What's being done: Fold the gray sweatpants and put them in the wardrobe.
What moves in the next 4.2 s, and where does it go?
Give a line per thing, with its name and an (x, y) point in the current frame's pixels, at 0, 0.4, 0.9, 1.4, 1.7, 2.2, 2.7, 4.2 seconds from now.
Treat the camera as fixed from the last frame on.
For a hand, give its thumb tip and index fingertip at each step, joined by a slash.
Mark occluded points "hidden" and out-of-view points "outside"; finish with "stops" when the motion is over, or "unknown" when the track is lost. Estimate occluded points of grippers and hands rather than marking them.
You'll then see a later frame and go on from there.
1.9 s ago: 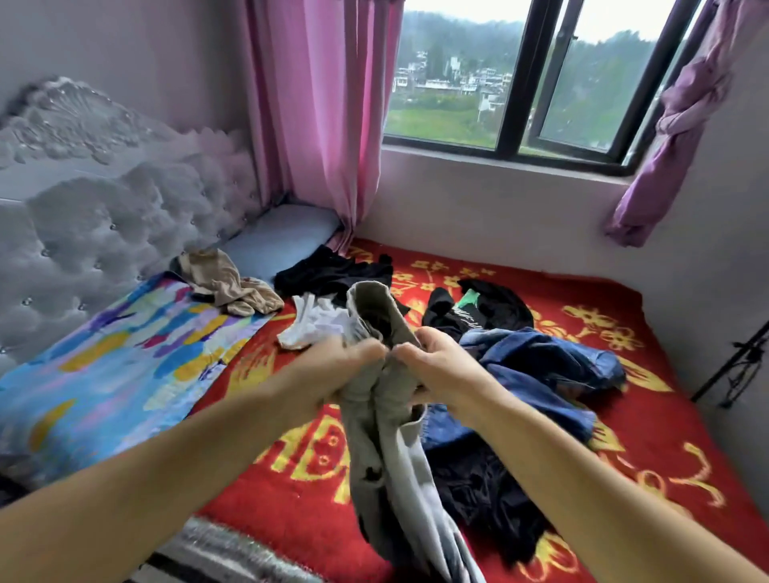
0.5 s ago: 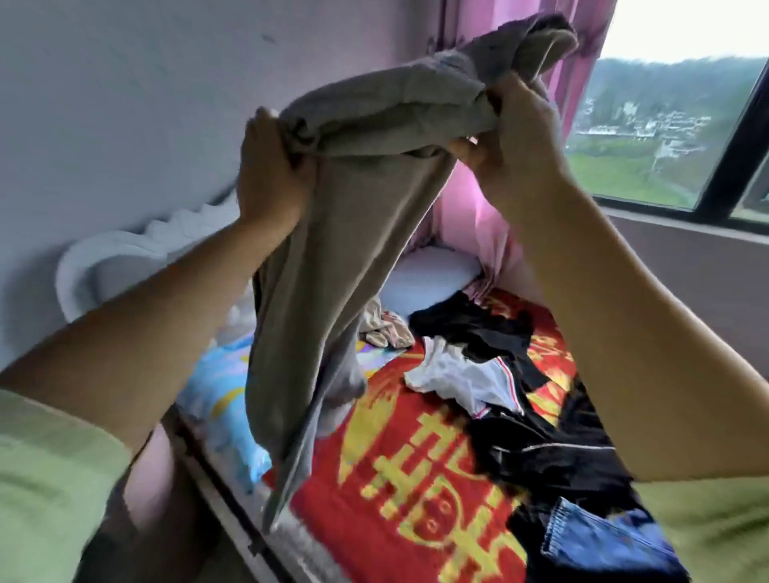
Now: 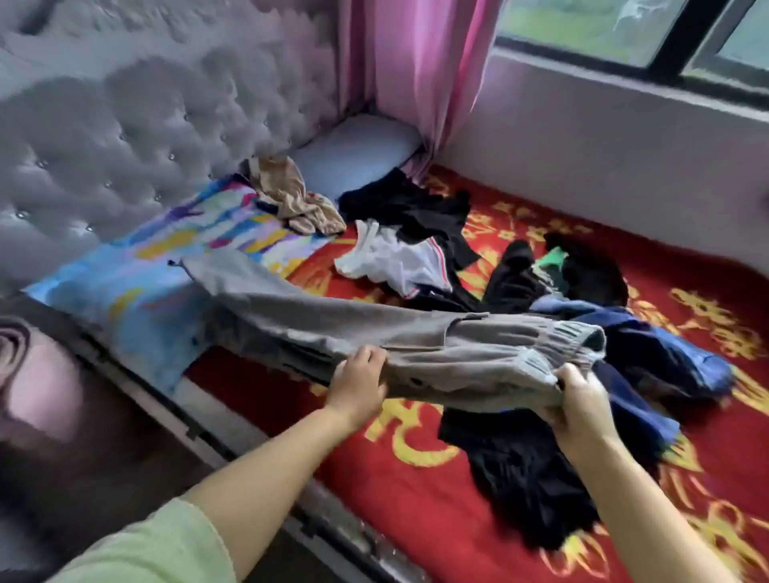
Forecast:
gray sweatpants: (390, 343) (396, 418) (383, 390) (351, 362) (335, 343) (356, 361) (343, 356) (326, 350)
left hand: (385, 381)/(385, 360) (355, 544)/(364, 528) (313, 394)/(321, 390) (237, 345)/(224, 346) (234, 318)/(239, 316) (260, 322)/(253, 318) (236, 347)/(234, 336) (229, 280)/(213, 287)
right hand: (553, 375)/(550, 367) (570, 543)/(567, 526) (378, 410)/(378, 401) (284, 363)/(291, 357) (276, 352)/(278, 354) (296, 370)/(304, 364) (273, 375)/(282, 371) (307, 389)/(309, 385)

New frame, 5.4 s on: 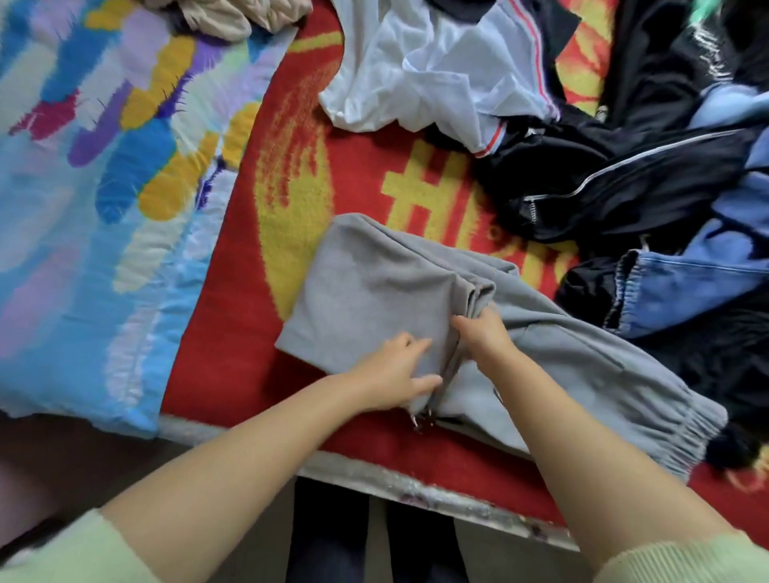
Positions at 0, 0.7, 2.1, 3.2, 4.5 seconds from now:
gray sweatpants: (493, 343) (496, 360) (664, 412) (642, 430) (517, 366)
left hand: (434, 377)/(426, 336) (357, 290)/(345, 273) (714, 462)/(692, 383) (637, 390)/(619, 346) (480, 409)/(506, 374)
right hand: (457, 320)/(454, 313) (404, 358)/(406, 335) (740, 383)/(671, 372) (707, 481)/(739, 494) (543, 439)/(536, 395)

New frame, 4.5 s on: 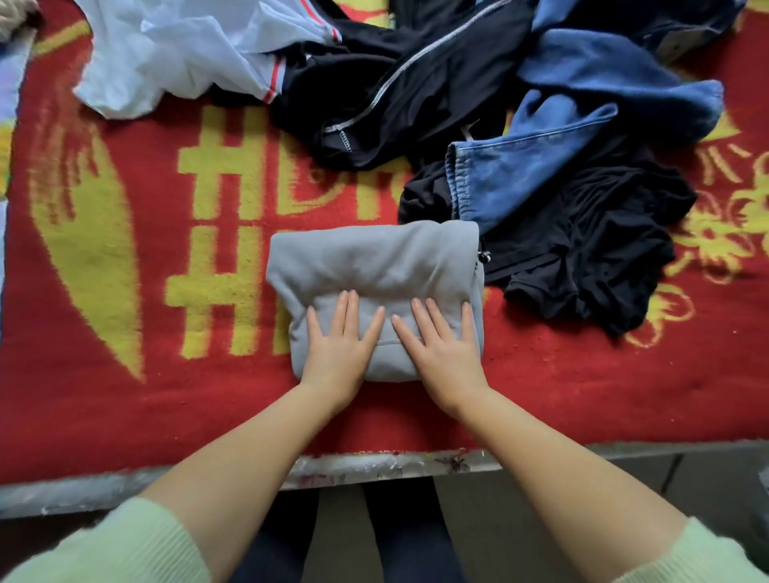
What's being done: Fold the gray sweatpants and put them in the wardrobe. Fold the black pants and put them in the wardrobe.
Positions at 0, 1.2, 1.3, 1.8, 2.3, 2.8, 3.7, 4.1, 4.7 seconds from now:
gray sweatpants: (379, 298) outside outside outside outside outside outside outside hidden
left hand: (352, 356)/(370, 311) outside outside outside outside outside outside outside unknown
right hand: (429, 363)/(406, 321) outside outside outside outside outside outside outside unknown

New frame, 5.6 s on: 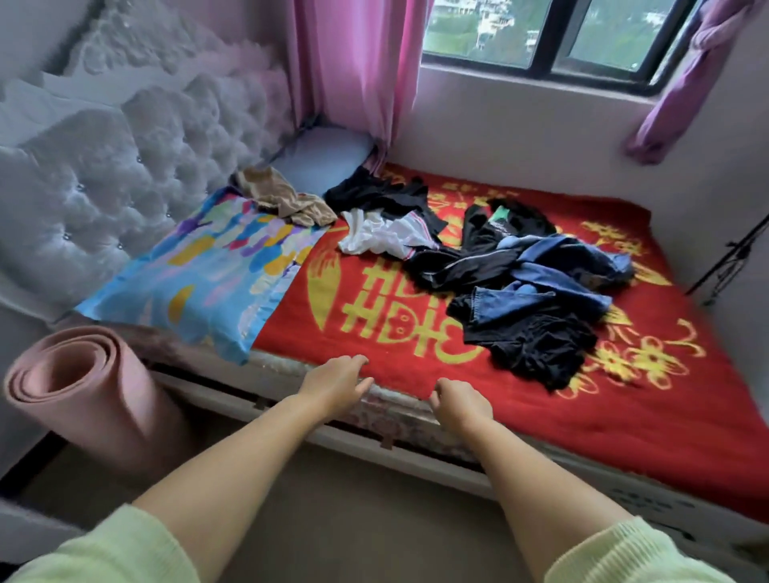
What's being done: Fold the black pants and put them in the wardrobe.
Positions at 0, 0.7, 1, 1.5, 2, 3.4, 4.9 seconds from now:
black garment with white label: (535, 340) (535, 340) (535, 340) (535, 340) (536, 340) (480, 229) (477, 235)
left hand: (374, 373)/(367, 354) (475, 297)/(474, 289) (490, 312)/(491, 305) (525, 346)/(521, 338) (517, 352)/(514, 351) (469, 174)/(476, 177) (493, 176)/(489, 172)
right hand: (436, 387)/(441, 400) (533, 340)/(530, 348) (541, 345)/(537, 352) (573, 356)/(571, 358) (553, 354)/(557, 362) (490, 236)/(493, 227) (493, 150)/(491, 151)

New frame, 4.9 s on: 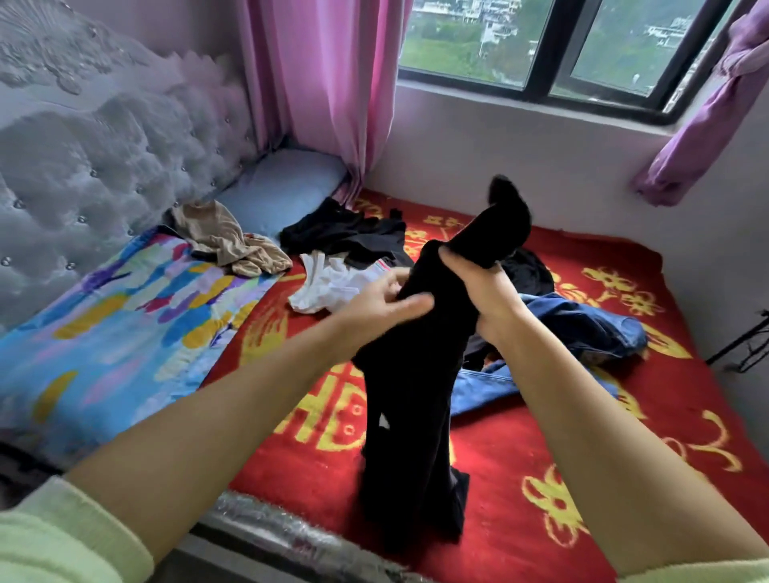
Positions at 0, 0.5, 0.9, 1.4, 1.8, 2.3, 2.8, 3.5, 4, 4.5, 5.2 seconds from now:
black garment with white label: (415, 373) (423, 374) (408, 388) (392, 366) (361, 372) (396, 399) (418, 374) (348, 364) (354, 352) (259, 191) (342, 396)
left hand: (432, 301)/(430, 285) (418, 289)/(424, 283) (436, 306)/(442, 278) (282, 282)/(286, 277) (250, 275)/(259, 277) (387, 267)/(402, 272) (426, 255)/(403, 253) (366, 215)/(319, 231) (304, 240)/(271, 239) outside/(180, 7) (375, 470)/(376, 465)
right hand: (435, 251)/(434, 253) (481, 306)/(503, 326) (439, 246)/(446, 254) (464, 240)/(481, 258) (494, 249)/(491, 274) (380, 267)/(371, 288) (427, 273)/(408, 262) (427, 378)/(399, 373) (424, 290)/(440, 313) (376, 168)/(378, 166) (434, 372)/(425, 372)

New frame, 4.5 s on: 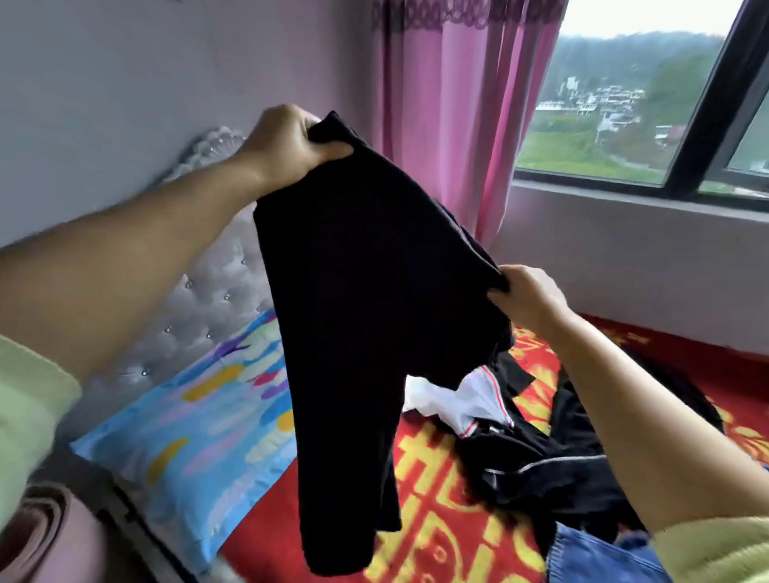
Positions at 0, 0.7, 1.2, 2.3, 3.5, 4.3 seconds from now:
black garment with white label: (367, 307) (423, 537) (419, 581) (380, 494) (380, 509) (376, 508)
left hand: (348, 149)/(327, 166) outside outside outside/(397, 535) (330, 483)/(335, 475) (387, 565)/(367, 517)
right hand: (490, 292)/(492, 289) (543, 533)/(531, 528) (494, 578)/(454, 562) (412, 538)/(404, 508) (396, 468)/(384, 450) (393, 552)/(384, 506)

